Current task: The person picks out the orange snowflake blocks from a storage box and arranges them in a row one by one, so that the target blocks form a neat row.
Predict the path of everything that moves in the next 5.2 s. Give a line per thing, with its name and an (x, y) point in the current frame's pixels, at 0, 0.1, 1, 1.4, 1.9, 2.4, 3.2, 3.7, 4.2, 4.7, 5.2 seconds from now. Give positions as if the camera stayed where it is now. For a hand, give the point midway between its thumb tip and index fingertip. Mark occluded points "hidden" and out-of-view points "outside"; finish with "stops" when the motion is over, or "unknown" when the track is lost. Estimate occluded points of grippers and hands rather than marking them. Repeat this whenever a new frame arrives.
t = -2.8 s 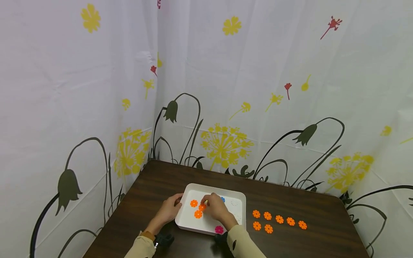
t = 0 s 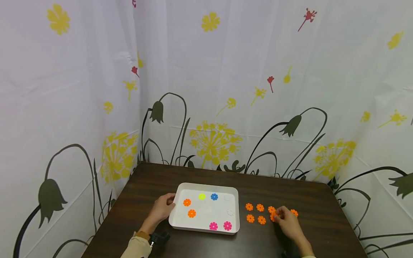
right hand: (266, 213) (265, 214) (262, 211) (251, 200) (234, 191) (219, 191) (202, 192) (192, 198) (186, 207) (184, 210) (183, 215)

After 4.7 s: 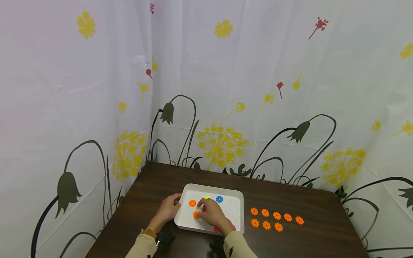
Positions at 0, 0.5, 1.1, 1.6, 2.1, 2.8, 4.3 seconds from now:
orange snowflake block: (196, 214) (197, 214) (200, 209) (212, 200) (224, 202) (245, 205) (286, 218)
right hand: (189, 210) (188, 215) (191, 209) (201, 198) (214, 197) (235, 201) (275, 213)

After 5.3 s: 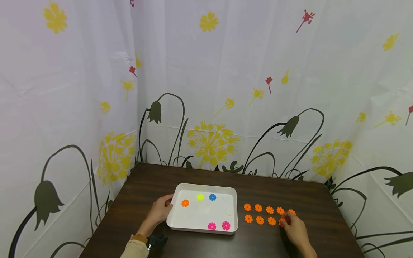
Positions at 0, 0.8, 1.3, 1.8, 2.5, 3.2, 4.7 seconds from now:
right hand: (271, 218) (272, 215) (247, 203) (223, 194) (204, 197) (189, 196) (178, 204)

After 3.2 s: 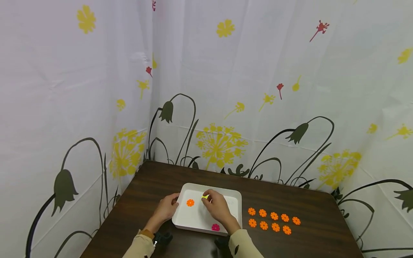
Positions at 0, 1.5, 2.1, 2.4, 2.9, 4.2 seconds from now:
orange snowflake block: (190, 203) (190, 203) (190, 205) (191, 206) (201, 197) (258, 193)
right hand: (195, 196) (183, 203) (184, 205) (184, 205) (193, 196) (248, 191)

